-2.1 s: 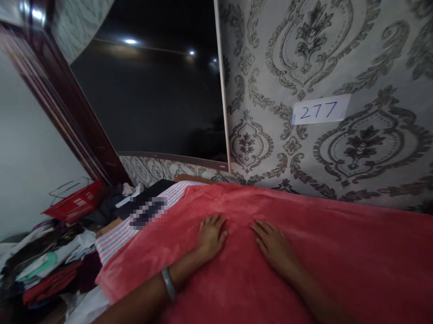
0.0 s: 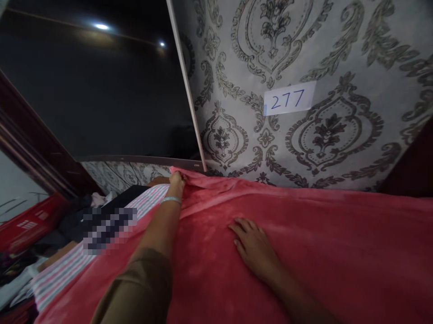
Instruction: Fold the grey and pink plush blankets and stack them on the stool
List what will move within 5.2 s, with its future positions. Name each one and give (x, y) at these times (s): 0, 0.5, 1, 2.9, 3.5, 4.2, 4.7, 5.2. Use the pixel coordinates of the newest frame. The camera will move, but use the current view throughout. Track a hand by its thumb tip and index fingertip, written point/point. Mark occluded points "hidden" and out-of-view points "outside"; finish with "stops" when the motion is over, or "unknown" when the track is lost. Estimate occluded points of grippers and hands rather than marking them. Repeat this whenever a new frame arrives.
pink plush blanket: (298, 252) (295, 251) (295, 250) hidden (300, 262) (300, 280) outside (336, 315)
left hand: (180, 165)/(182, 166) (198, 178)/(196, 174) (181, 181)/(181, 182) unknown
right hand: (237, 239)/(227, 226) (237, 238)/(228, 226) (237, 238)/(228, 226) (237, 238)/(228, 228) (238, 239)/(229, 228) (238, 239)/(232, 229) outside unknown

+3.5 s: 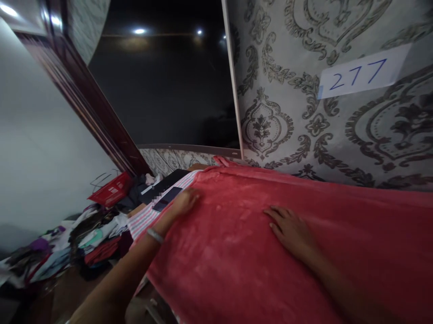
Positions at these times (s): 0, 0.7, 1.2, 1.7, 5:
pink plush blanket: (345, 257) (342, 270) (368, 317) (384, 308) (328, 244)
left hand: (196, 196)/(198, 191) (164, 238)/(163, 224) unknown
right hand: (273, 222)/(263, 211) (273, 222)/(266, 213) outside/(320, 298) unknown

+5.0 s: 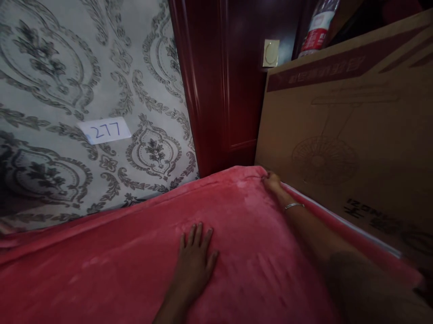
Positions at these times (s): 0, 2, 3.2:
pink plush blanket: (162, 261) (168, 307) outside
left hand: (215, 251)/(211, 230) outside/(73, 312) outside

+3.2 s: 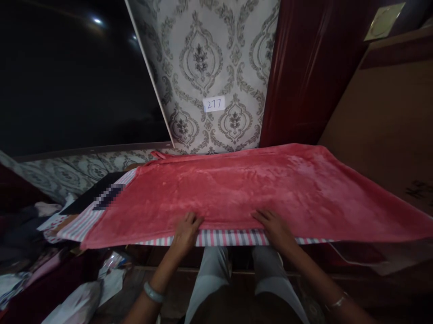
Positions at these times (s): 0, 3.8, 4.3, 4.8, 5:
pink plush blanket: (230, 189) (223, 204) (222, 199) (229, 202) (231, 199)
right hand: (268, 225)/(251, 214) (408, 264)/(395, 242) (406, 266)/(392, 249) unknown

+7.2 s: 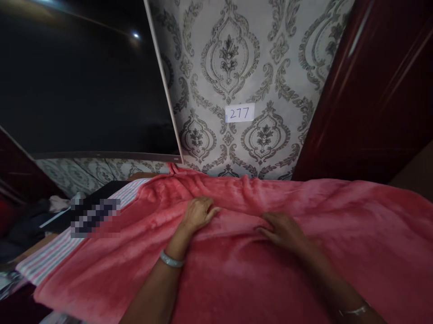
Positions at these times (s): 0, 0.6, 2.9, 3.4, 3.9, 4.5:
pink plush blanket: (247, 238) (244, 248) (244, 237) (249, 234) (251, 241) (265, 282)
left hand: (219, 208)/(213, 212) (186, 207)/(189, 208) unknown
right hand: (257, 225)/(262, 227) (259, 226)/(267, 233) (361, 222)/(345, 212) (381, 217)/(368, 216) (385, 243)/(382, 243) outside

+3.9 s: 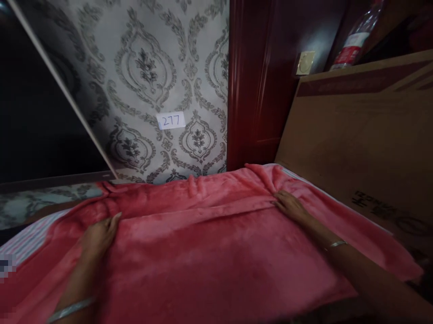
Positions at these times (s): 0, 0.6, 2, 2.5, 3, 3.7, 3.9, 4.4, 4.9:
pink plush blanket: (203, 234) (206, 261) (209, 216) (215, 233) (214, 218) (218, 217) (213, 224) (218, 223) (229, 250)
right hand: (272, 200)/(272, 200) (316, 211)/(312, 210) unknown

